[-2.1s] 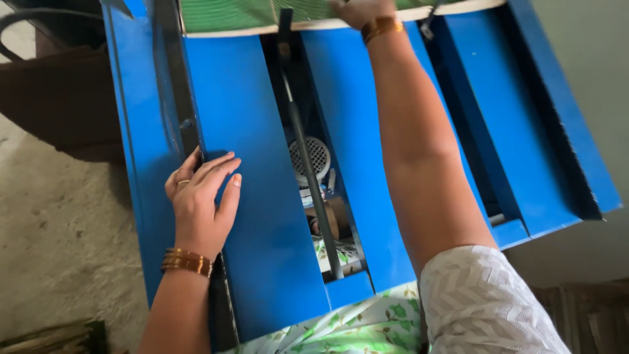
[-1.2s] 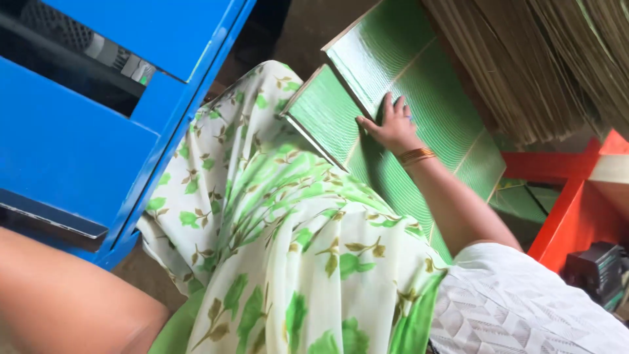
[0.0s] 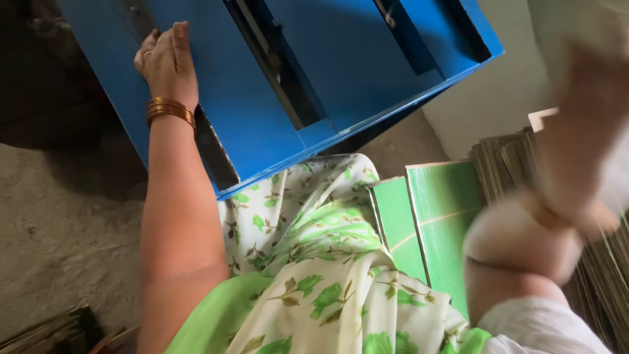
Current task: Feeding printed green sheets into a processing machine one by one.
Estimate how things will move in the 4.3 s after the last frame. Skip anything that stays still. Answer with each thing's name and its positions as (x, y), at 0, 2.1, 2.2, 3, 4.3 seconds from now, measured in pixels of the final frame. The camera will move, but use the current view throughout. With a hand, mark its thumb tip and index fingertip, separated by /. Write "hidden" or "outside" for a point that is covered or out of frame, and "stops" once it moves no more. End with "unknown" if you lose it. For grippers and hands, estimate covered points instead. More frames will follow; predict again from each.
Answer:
green printed sheet: (585, 39) (196, 31) (196, 31) hidden hidden
green printed sheet: (447, 226) (447, 206) (440, 203) (436, 228) outside
right hand: (574, 97)/(582, 62) (384, 223)/(410, 195) (378, 229)/(405, 199) (445, 226)/(450, 226) (571, 37)/(573, 23)

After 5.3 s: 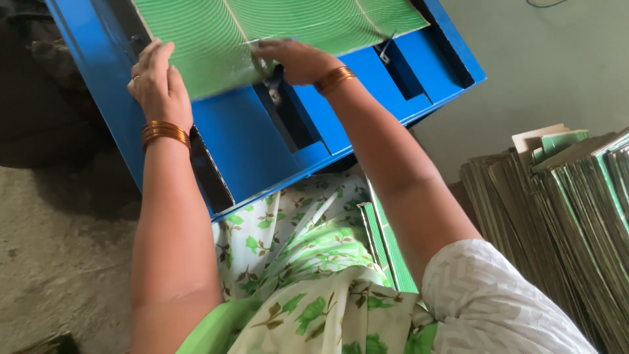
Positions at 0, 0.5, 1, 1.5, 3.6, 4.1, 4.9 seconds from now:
green printed sheet: (275, 34) (279, 47) (280, 110) stops
green printed sheet: (391, 246) (391, 246) (391, 246) (416, 231) hidden (477, 32) outside
left hand: (169, 65)/(169, 42) (177, 60)/(178, 52) (180, 50)/(175, 57) unknown
right hand: (291, 67)/(252, 51) (318, 68)/(324, 46) (402, 148)/(426, 120) (359, 246)/(386, 216) unknown

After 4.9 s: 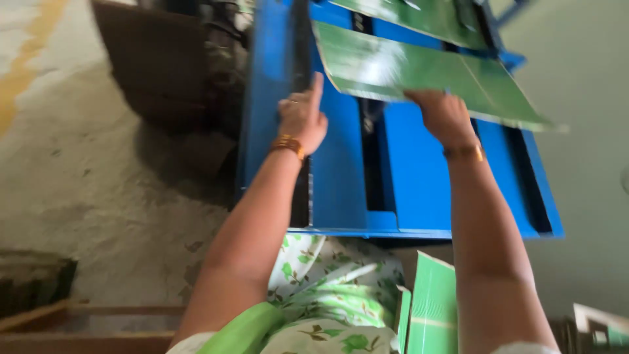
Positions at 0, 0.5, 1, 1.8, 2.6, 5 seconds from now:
green printed sheet: (428, 77) (428, 121) (420, 121) (434, 126) (434, 126) hidden
green printed sheet: (434, 310) (434, 310) (434, 310) (436, 324) (455, 312) (437, 71)
left hand: (321, 116)/(318, 76) (339, 108)/(337, 102) (344, 110)/(336, 111) (342, 108)/(333, 111) (339, 113)/(333, 112) (338, 107)/(342, 108)
right hand: (421, 102)/(407, 93) (429, 155)/(412, 135) (438, 151)/(455, 135) (414, 335)/(411, 313) (460, 343)/(463, 347) (425, 73)/(413, 62)

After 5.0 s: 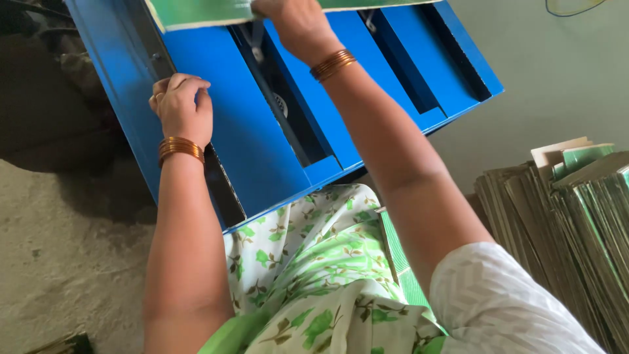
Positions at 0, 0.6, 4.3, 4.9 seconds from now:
green printed sheet: (265, 8) (300, 44) hidden hidden
left hand: (204, 91)/(209, 90) (182, 86)/(181, 84) (198, 85)/(198, 86) (195, 87)/(189, 71)
right hand: (276, 10)/(257, 3) (306, 51)/(299, 29) unknown

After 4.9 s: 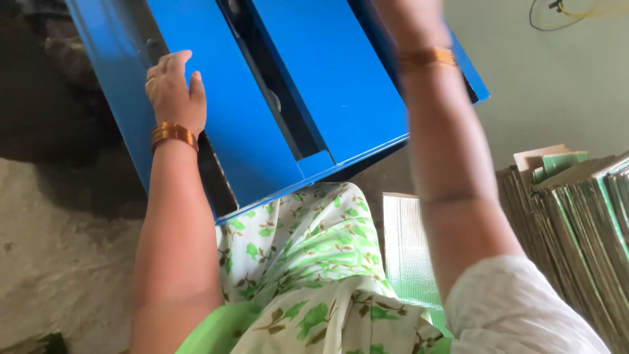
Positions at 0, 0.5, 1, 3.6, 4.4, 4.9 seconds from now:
green printed sheet: hidden (323, 17) (302, 53) hidden hidden hidden
green printed sheet: (411, 256) (411, 256) (411, 256) (533, 216) (529, 202) hidden
left hand: (196, 73)/(190, 56) (179, 70)/(132, 27) (180, 54)/(183, 67) (188, 79)/(186, 79) (178, 73)/(179, 72) (186, 76)/(185, 75)

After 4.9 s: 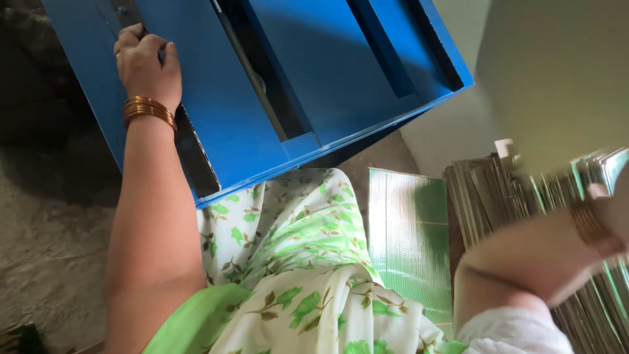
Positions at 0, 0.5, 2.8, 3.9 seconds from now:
green printed sheet: (411, 251) (411, 251) (449, 217) (480, 135)
left hand: (169, 48)/(167, 47) (165, 45)/outside unknown

